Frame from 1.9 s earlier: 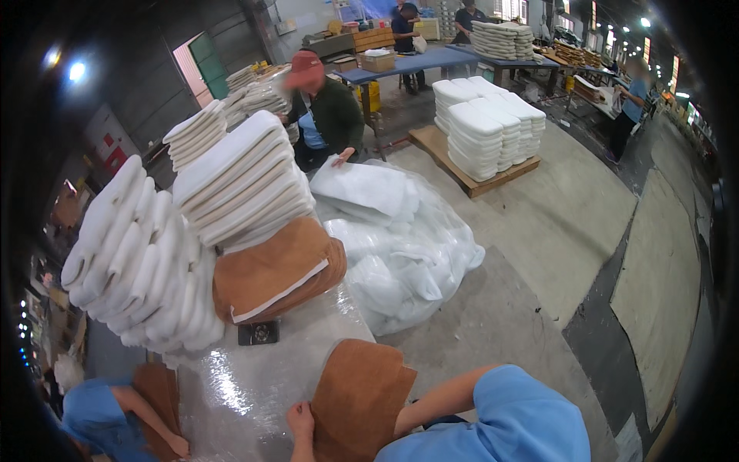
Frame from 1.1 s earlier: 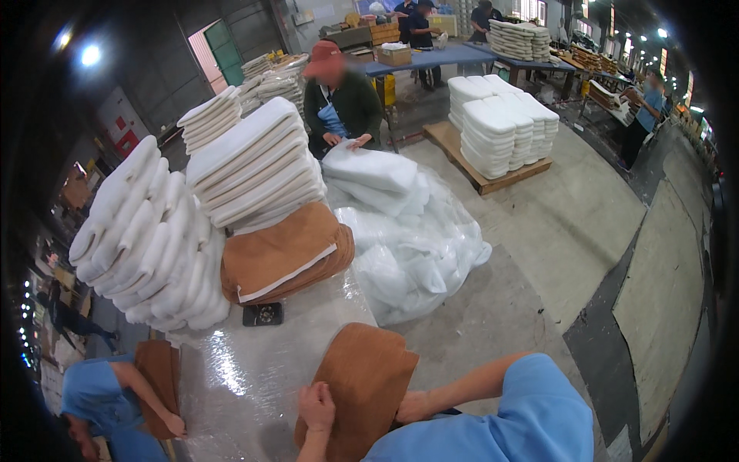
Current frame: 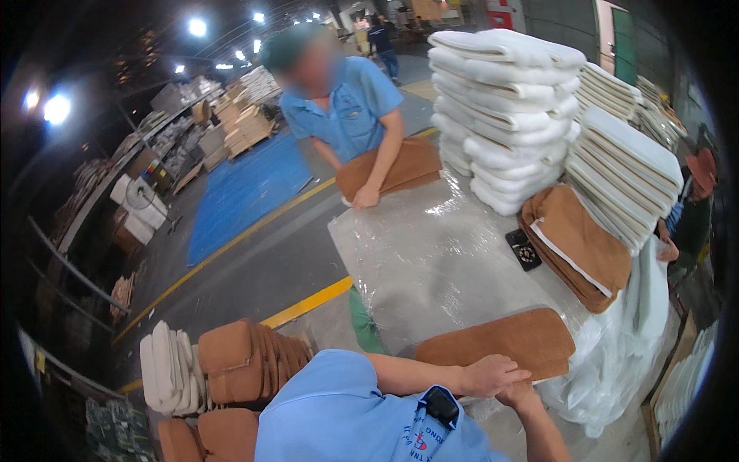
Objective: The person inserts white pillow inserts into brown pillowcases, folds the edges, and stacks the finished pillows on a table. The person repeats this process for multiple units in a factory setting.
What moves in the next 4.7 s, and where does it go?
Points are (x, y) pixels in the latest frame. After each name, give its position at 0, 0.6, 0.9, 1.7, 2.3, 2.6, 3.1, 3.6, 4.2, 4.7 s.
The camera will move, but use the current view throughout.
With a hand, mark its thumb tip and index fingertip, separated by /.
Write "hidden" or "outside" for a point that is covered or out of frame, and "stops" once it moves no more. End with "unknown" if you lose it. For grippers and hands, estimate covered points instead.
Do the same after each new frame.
left hand: (506, 385)/(529, 373) (516, 382)/(531, 374) (511, 389)/(526, 382) (493, 316)/(503, 305) (495, 329)/(514, 317) (492, 309)/(503, 292) (353, 157)/(354, 150) (522, 311)/(529, 308) (515, 312)/(526, 309) (516, 317)/(530, 310)

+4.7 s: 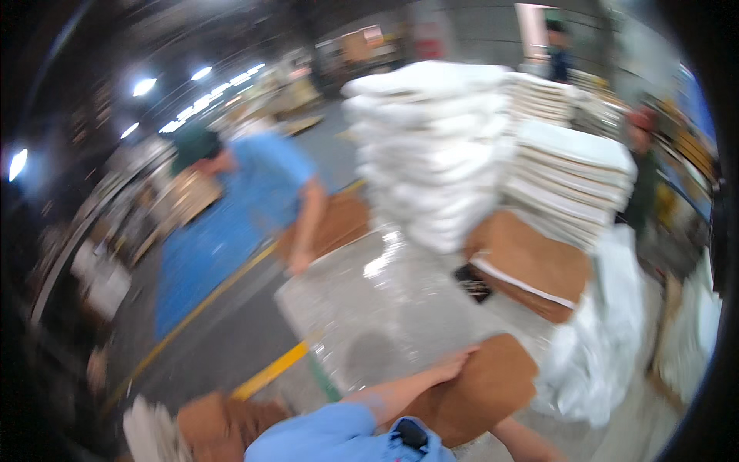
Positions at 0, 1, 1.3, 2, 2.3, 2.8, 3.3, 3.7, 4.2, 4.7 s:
left hand: (473, 354)/(487, 343) (464, 354)/(477, 343) (467, 352)/(479, 342) (466, 355)/(478, 343) (451, 373)/(466, 355) (435, 391)/(451, 371) (453, 360)/(466, 348) (454, 366)/(467, 352) stops

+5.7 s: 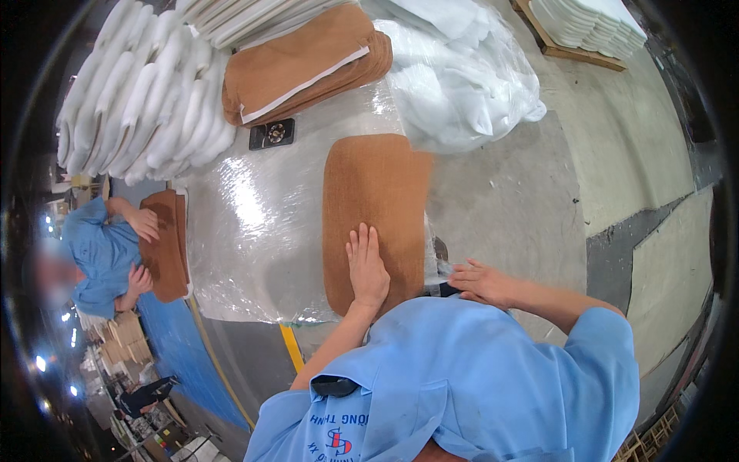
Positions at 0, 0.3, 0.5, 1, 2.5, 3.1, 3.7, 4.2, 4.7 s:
left hand: (374, 255)/(371, 227) (384, 249)/(383, 230) (398, 252)/(413, 240) (339, 301)/(350, 302) (345, 297)/(350, 291) (342, 298)/(348, 291) (345, 298)/(350, 294) (347, 298)/(351, 293) (338, 301)/(335, 291)
right hand: (461, 298)/(450, 283) (465, 283)/(452, 270) (422, 291)/(411, 280) (344, 180)/(329, 152) (378, 207)/(356, 179) (414, 287)/(391, 263) (370, 267)/(354, 240) (365, 234)/(353, 207) (431, 206)/(434, 208)

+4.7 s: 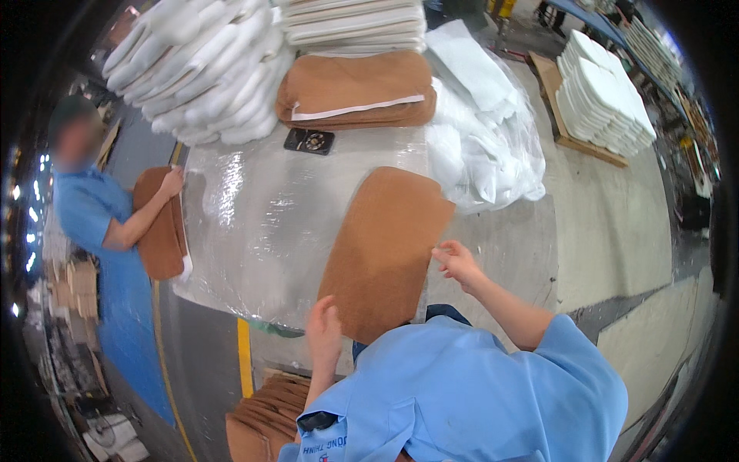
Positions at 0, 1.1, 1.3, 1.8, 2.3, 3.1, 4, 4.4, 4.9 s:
brown pillowcase with white insert: (385, 249) (378, 241) (376, 243) (389, 249) (386, 247) (387, 245) (400, 243) (396, 232) (389, 232)
scrap of clear plastic film: hidden hidden hidden hidden hidden hidden (391, 263) (384, 275) (344, 233)
left hand: (331, 308)/(329, 299) (408, 276)/(404, 272) (412, 278)/(410, 275) (381, 230)/(375, 235) (372, 230)/(371, 218) (372, 228)/(370, 217) (398, 265)/(399, 277) (389, 287)/(378, 267) (352, 242)/(350, 234)
right hand: (435, 247)/(437, 250) (396, 287)/(382, 279) (402, 287)/(387, 277) (403, 295)/(389, 279) (418, 287)/(416, 280) (424, 285)/(424, 277) (441, 276)/(429, 275) (391, 259)/(393, 273) (403, 286)/(403, 278)

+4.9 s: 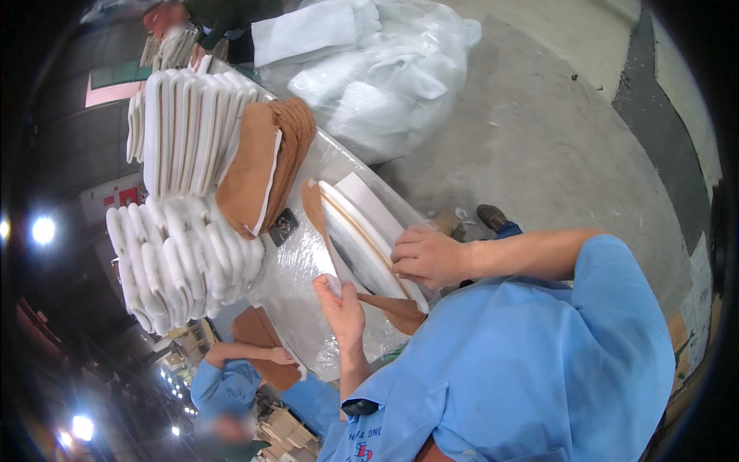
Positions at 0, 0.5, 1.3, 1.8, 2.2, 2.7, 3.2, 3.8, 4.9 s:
brown pillowcase with white insert: (356, 254) (356, 248) (362, 235) (361, 233) (363, 235) (365, 237) (369, 239) (380, 238) (376, 242)
scrap of clear plastic film: (333, 284) (343, 274) (380, 260) (390, 257) (385, 264) (383, 268) (385, 262) (372, 230) (389, 262)
left hand: (345, 283)/(337, 281) (355, 273)/(343, 267) (387, 263)/(378, 255) (392, 267)/(379, 254) (389, 267)/(376, 255) (391, 268)/(380, 257) (391, 263)/(378, 251) (378, 231)/(373, 222) (392, 275)/(392, 262)
right hand: (405, 278)/(399, 272) (396, 263)/(377, 254) (392, 214)/(379, 200) (423, 279)/(419, 275) (442, 285)/(432, 282) (442, 291)/(437, 288) (479, 234)/(474, 232) (407, 212)/(402, 195) (402, 229)/(401, 224)

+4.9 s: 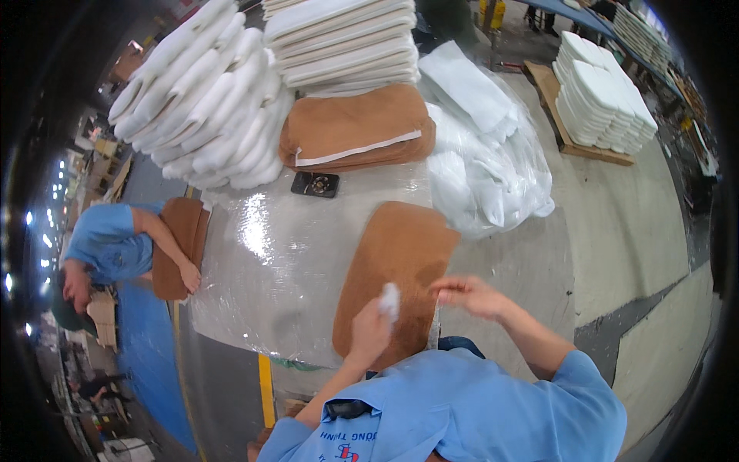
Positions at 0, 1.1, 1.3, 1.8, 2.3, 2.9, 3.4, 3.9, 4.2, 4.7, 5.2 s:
brown pillowcase with white insert: (395, 277) (382, 273) (383, 273) (389, 265) (385, 266) (388, 265) (384, 257) (387, 255) (392, 265) stops
left hand: (383, 311)/(390, 302) (335, 317)/(338, 322) (334, 317)/(341, 321) (318, 321)/(331, 314) (316, 340)/(318, 337) (376, 338)/(379, 331) (390, 302)/(384, 295) (405, 297)/(396, 294) (356, 245)/(349, 242) (382, 247)/(363, 227) (371, 243)/(367, 224)
right hand: (440, 290)/(430, 284) (405, 222)/(409, 191) (390, 253)/(393, 212) (368, 343)/(354, 314) (450, 313)/(447, 307) (426, 271)/(426, 276) (421, 279)/(420, 274) (393, 305)/(379, 292) (395, 310)/(378, 296) (387, 333)/(365, 320) (389, 339)/(367, 325)

